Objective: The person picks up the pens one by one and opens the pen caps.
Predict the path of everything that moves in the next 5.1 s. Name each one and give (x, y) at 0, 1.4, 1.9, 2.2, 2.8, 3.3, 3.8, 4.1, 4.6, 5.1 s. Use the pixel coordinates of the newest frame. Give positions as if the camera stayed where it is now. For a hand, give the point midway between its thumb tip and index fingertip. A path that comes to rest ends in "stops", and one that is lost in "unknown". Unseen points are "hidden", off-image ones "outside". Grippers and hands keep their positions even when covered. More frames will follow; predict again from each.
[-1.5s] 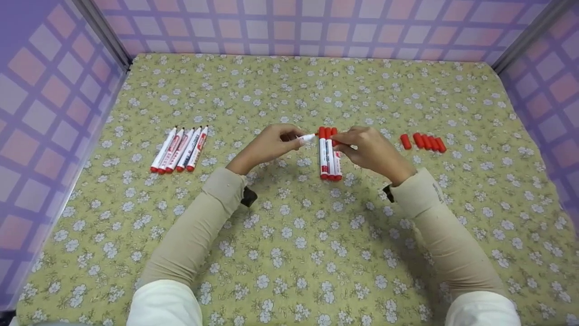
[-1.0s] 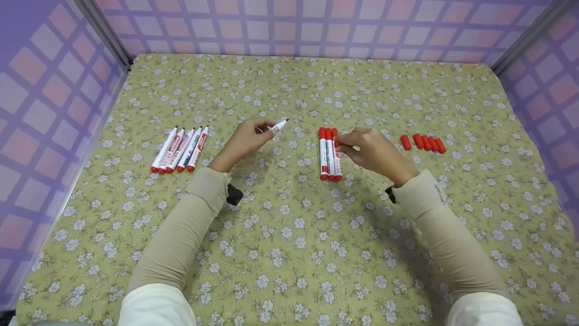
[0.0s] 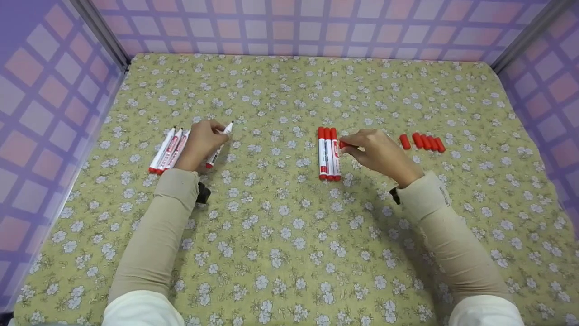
white marker with red end: (220, 145) (204, 150) stops
red marker cap: (345, 144) (349, 146) (351, 147) (355, 144) (372, 132) (388, 122) (408, 122) (417, 123) (434, 129) (445, 136)
left hand: (224, 129) (201, 140) (205, 139) (209, 129) (238, 127) (273, 134) (298, 141) (305, 142) (314, 142) (317, 141)
right hand: (338, 145) (340, 148) (342, 148) (347, 144) (365, 130) (382, 121) (401, 119) (411, 120) (428, 124) (440, 131)

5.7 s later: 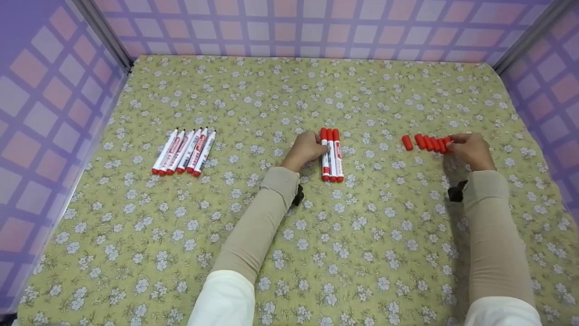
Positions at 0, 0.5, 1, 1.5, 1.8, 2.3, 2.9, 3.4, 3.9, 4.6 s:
white marker with red end: (325, 159) (325, 159) (324, 159) (322, 159) (319, 159) (317, 159) (308, 151) (301, 145) (300, 142) (308, 143)
left hand: (321, 144) (321, 146) (321, 147) (322, 147) (321, 148) (315, 146) (315, 138) (314, 131) (313, 135) (320, 142)
right hand: (444, 137) (444, 141) (444, 140) (443, 140) (443, 140) (446, 138) (444, 127) (426, 119) (400, 120) (356, 139)

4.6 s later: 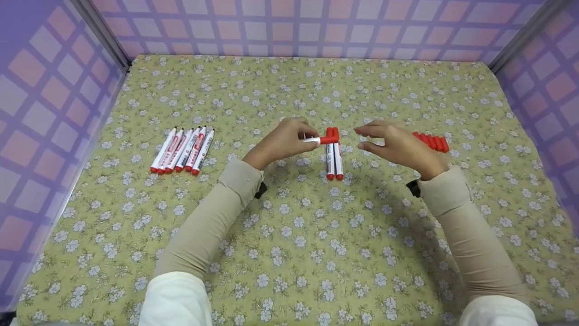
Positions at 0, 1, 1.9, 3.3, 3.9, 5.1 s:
white marker with red end: (306, 141) (309, 145) (310, 150) (302, 147) (278, 137) (222, 146)
red marker cap: (329, 139) (331, 144) (330, 150) (335, 146) (338, 148) (342, 152)
left hand: (317, 140) (323, 143) (321, 150) (308, 148) (284, 134) (229, 131)
right hand: (353, 136) (321, 146) (321, 150) (328, 147) (331, 149) (336, 153)

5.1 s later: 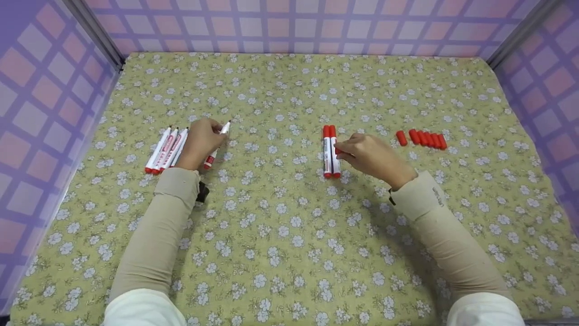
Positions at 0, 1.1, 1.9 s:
white marker with red end: (217, 145) (207, 150) (207, 153)
left hand: (224, 130) (207, 141) (215, 129)

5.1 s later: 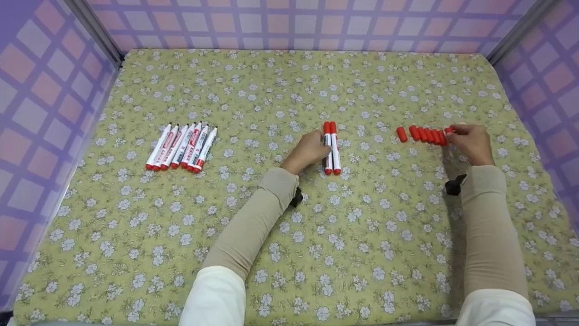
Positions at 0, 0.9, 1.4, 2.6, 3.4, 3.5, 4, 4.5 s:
white marker with red end: (327, 153) (328, 153) (325, 153) (319, 147) (319, 143) (319, 143) (310, 142) (313, 141)
red marker cap: (327, 128) (327, 127) (328, 128) (329, 121) (337, 116) (337, 116) (337, 120) (337, 136)
left hand: (325, 143) (327, 139) (325, 141) (322, 133) (325, 125) (325, 126) (322, 127) (327, 136)
right hand: (444, 127) (444, 132) (444, 132) (433, 115) (399, 108) (392, 110) (360, 121) (339, 134)

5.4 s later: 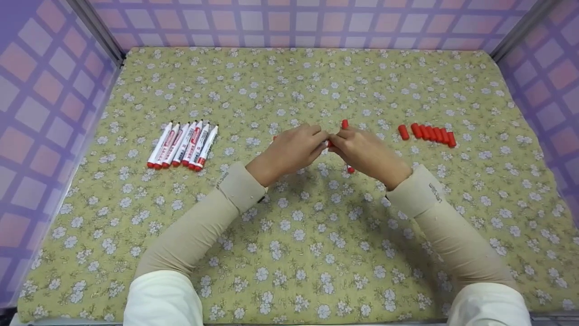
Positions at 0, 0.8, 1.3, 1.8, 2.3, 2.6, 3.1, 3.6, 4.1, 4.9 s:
white marker with red end: (312, 142) (318, 150) (317, 152) (305, 146) (282, 142) (260, 135) (226, 142) (215, 146) (213, 149) (213, 151)
red marker cap: (331, 142) (328, 150) (328, 152) (329, 147) (331, 149) (332, 150) (332, 152) stops
left hand: (324, 141) (319, 149) (319, 151) (307, 146) (287, 139) (267, 129) (232, 127) (219, 132) (216, 136) (214, 140)
right hand: (327, 144) (324, 151) (322, 152) (326, 149) (327, 151) (327, 152) (327, 154) stops

